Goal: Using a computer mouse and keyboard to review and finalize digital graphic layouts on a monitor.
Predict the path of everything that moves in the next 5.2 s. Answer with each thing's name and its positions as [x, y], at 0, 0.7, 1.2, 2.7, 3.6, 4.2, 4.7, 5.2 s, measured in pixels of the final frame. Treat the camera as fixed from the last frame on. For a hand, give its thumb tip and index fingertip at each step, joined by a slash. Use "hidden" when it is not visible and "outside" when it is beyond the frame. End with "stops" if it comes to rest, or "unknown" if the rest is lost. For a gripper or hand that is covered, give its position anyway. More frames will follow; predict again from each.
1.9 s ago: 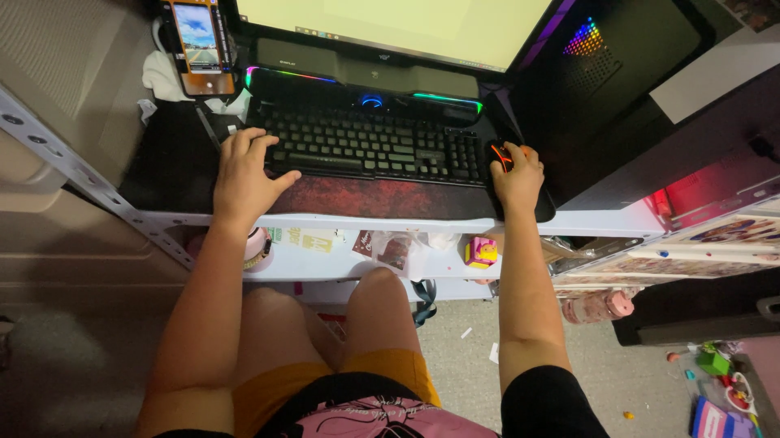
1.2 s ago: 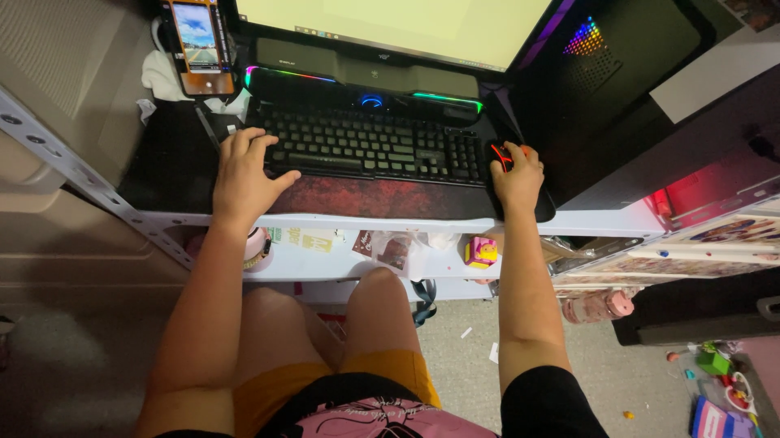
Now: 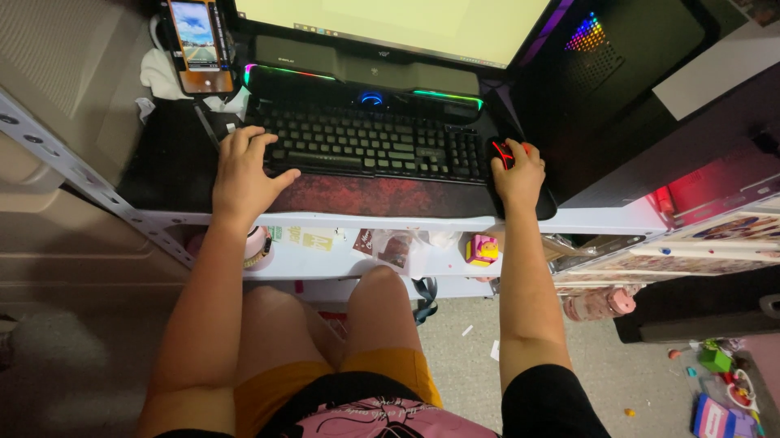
left hand: [293, 174]/[272, 141] [293, 174]/[273, 141] [294, 174]/[274, 141] [293, 177]/[273, 144] [293, 176]/[272, 141] [294, 176]/[262, 139] [294, 177]/[295, 142] [291, 181]/[276, 138]

